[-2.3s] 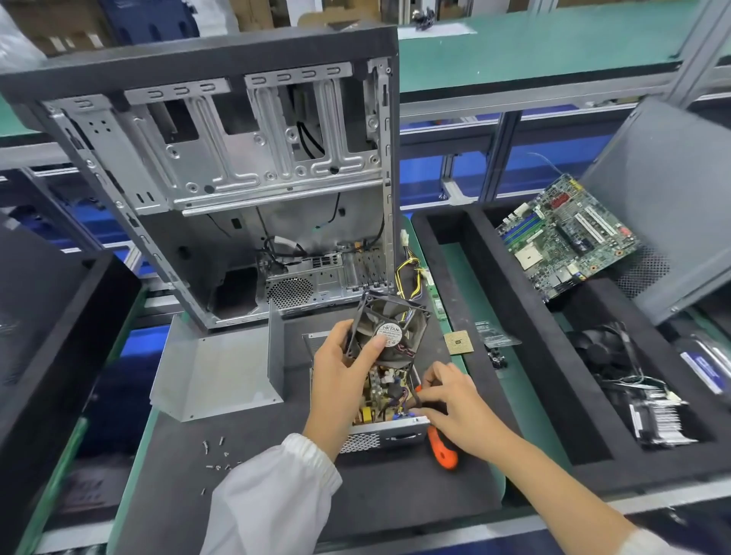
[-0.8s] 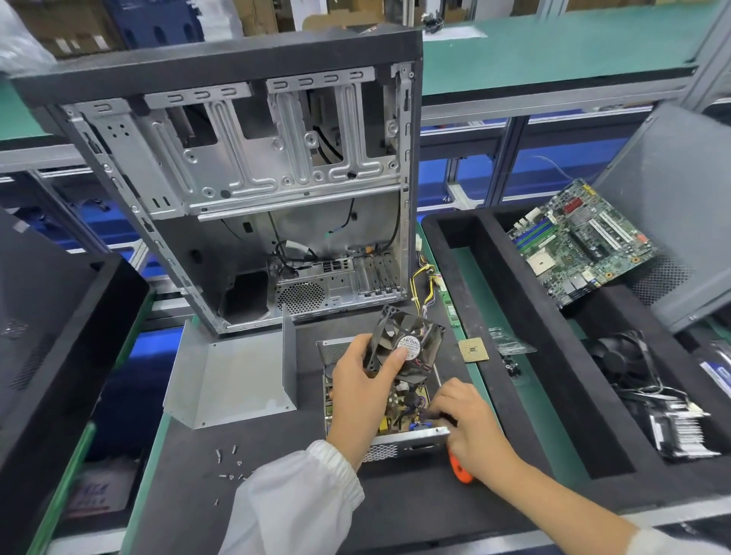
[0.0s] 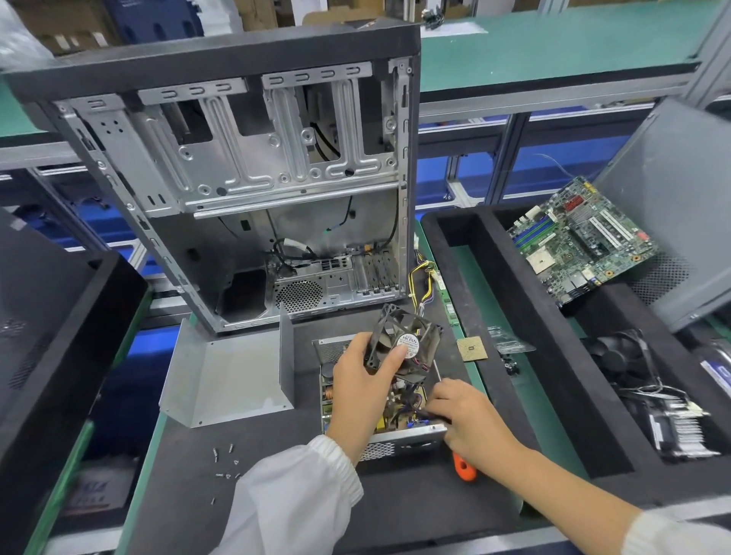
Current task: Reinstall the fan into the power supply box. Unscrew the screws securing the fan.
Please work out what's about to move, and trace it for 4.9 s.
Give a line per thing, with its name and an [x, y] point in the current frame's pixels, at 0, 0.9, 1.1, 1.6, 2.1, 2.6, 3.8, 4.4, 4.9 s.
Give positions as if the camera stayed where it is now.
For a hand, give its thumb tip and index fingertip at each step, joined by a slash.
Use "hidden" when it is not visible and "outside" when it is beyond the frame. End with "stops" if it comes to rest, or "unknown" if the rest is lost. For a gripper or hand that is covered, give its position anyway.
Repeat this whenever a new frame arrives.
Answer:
black square cooling fan: [405, 344] [379, 320] [307, 306] [164, 377] [244, 361] [237, 368] stops
orange and black screwdriver: [461, 462] [461, 462] [461, 462] [461, 462] [461, 462] [461, 462] [467, 332] [411, 324] [384, 346]
left hand: [402, 343]/[394, 343] [373, 323]/[369, 316] [298, 308]/[299, 306] [143, 383]/[154, 380] [226, 376]/[216, 352] [355, 334]/[358, 328] [423, 416]/[422, 402] [380, 344]/[387, 349] [380, 352]/[387, 361]
right hand: [448, 426]/[430, 422] [440, 373]/[440, 372] [405, 347]/[393, 367] [248, 379]/[248, 377] [267, 368]/[268, 368] [450, 379]/[433, 377] [464, 317]/[477, 311] [415, 304]/[424, 301] [379, 338]/[388, 324]

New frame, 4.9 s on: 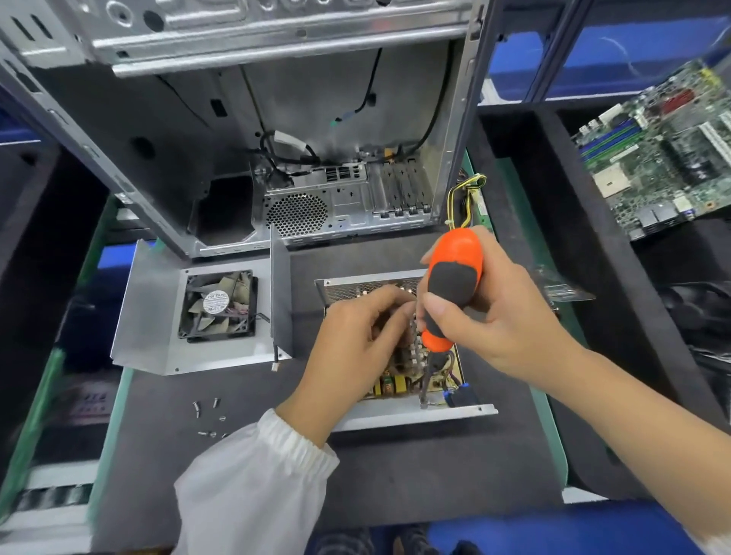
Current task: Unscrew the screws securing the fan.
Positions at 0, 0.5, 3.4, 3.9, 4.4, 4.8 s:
orange and black screwdriver: [442, 320] [445, 327] hidden hidden [448, 375] [455, 383]
left hand: [410, 304]/[423, 320] [411, 307]/[422, 317] [438, 369]/[458, 355] [414, 334]/[443, 308] [418, 355]/[445, 339] [381, 297]/[406, 293]
right hand: [419, 293]/[429, 268] [419, 310]/[431, 278] unknown

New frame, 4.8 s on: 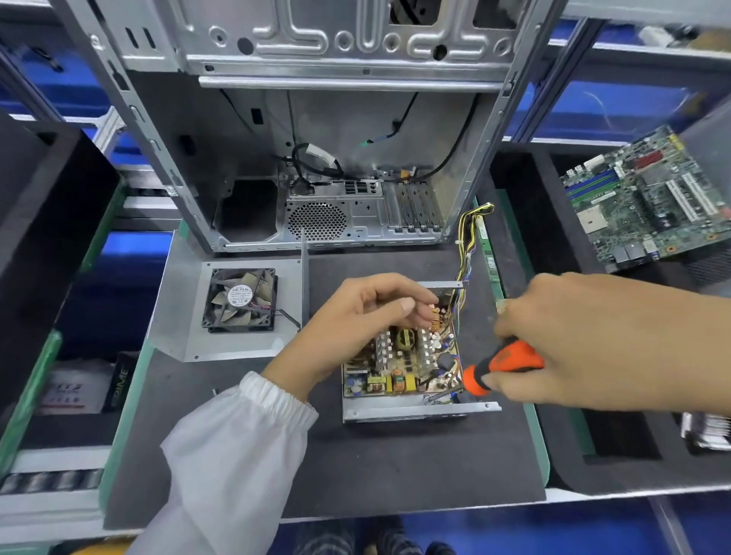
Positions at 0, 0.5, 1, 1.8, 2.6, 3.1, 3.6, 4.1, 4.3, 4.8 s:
orange and black screwdriver: [487, 373] [494, 375] [509, 371] [493, 376] [489, 370] [483, 376] [485, 377] [487, 379] [483, 377] [465, 376]
left hand: [406, 302]/[427, 300] [424, 295]/[450, 290] [439, 294]/[461, 296] stops
right hand: [480, 384]/[542, 355] [502, 384]/[551, 378] [499, 389]/[543, 375] [478, 389]/[505, 380] [479, 377]/[523, 373] [474, 386]/[510, 377] [475, 383]/[501, 366] [476, 386]/[502, 368] [475, 381]/[503, 367] [467, 383]/[510, 386]

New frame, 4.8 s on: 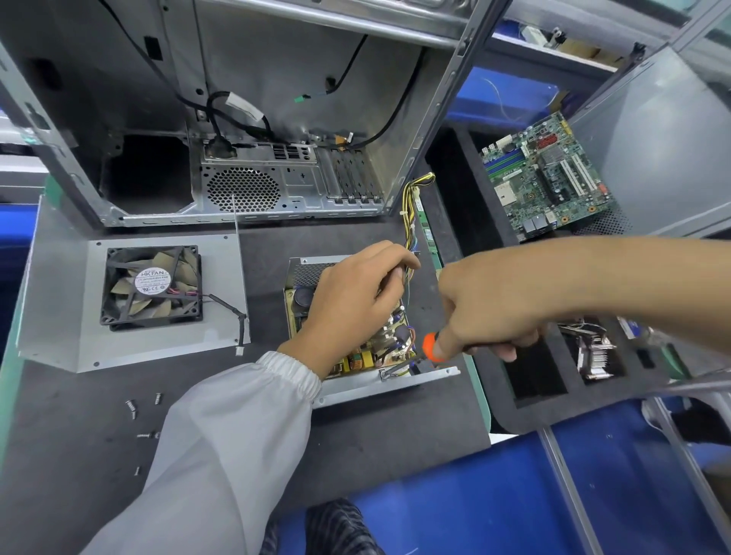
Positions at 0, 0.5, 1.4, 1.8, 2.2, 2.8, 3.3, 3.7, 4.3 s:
orange and black screwdriver: [436, 346] [423, 362] [441, 349] [445, 342] [430, 347] [448, 341] [442, 341] [430, 341] [434, 343]
left hand: [395, 267]/[417, 265] [396, 267]/[416, 266] [395, 272]/[415, 270] [396, 272]/[416, 270] [403, 323]/[426, 319] [400, 304]/[420, 302] [402, 305]/[420, 302] [420, 351]/[436, 347] [437, 369]/[431, 349]
right hand: [436, 353]/[483, 350] [456, 340]/[459, 363] [422, 358]/[422, 333] [461, 351]/[426, 344] [447, 352]/[404, 347] [461, 354]/[470, 326] [426, 323]/[480, 314] [481, 322]/[440, 320] [427, 355]/[453, 313]

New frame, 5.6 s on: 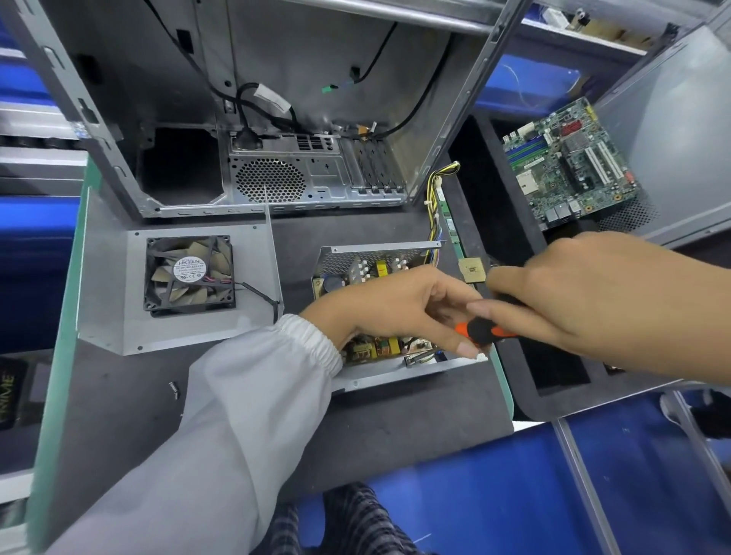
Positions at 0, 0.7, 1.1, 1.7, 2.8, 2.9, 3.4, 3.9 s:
orange and black screwdriver: [475, 331] [480, 326] [476, 322] [469, 312] [470, 319] [472, 318] [501, 305] [520, 278]
left hand: [469, 351]/[487, 335] [464, 349]/[461, 342] [466, 339]/[472, 327] [450, 328]/[486, 302] [461, 338]/[471, 313] [460, 339]/[484, 317] [430, 318]/[444, 300] [436, 342]/[434, 337]
right hand: [474, 331]/[509, 312] [487, 344]/[506, 291] [457, 305]/[455, 268] [460, 290]/[454, 268] [472, 308]/[454, 282] [499, 307]/[462, 309] [515, 287]/[489, 313] [529, 279]/[523, 269]

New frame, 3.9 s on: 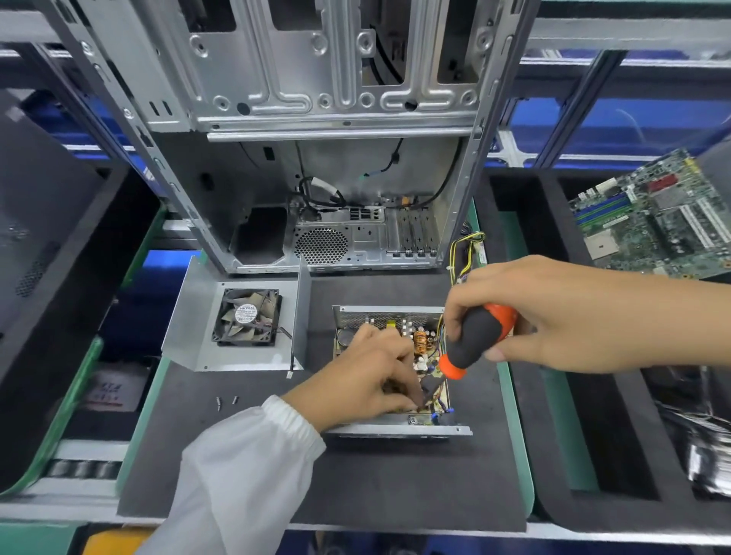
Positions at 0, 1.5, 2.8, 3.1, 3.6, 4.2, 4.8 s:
orange and black screwdriver: [460, 356] [470, 379] [430, 373] [437, 383] [425, 376] stops
left hand: [424, 405]/[425, 400] [414, 393]/[408, 413] [390, 354]/[401, 351] [392, 354]/[401, 353] [392, 352]/[401, 349] [389, 348]/[398, 346] [386, 346]/[396, 343]
right hand: [477, 358]/[456, 348] [470, 380]/[464, 357] [436, 377]/[418, 361] [437, 384]/[417, 371] [426, 375]/[408, 362] [423, 378]/[402, 362] [422, 380]/[398, 368]

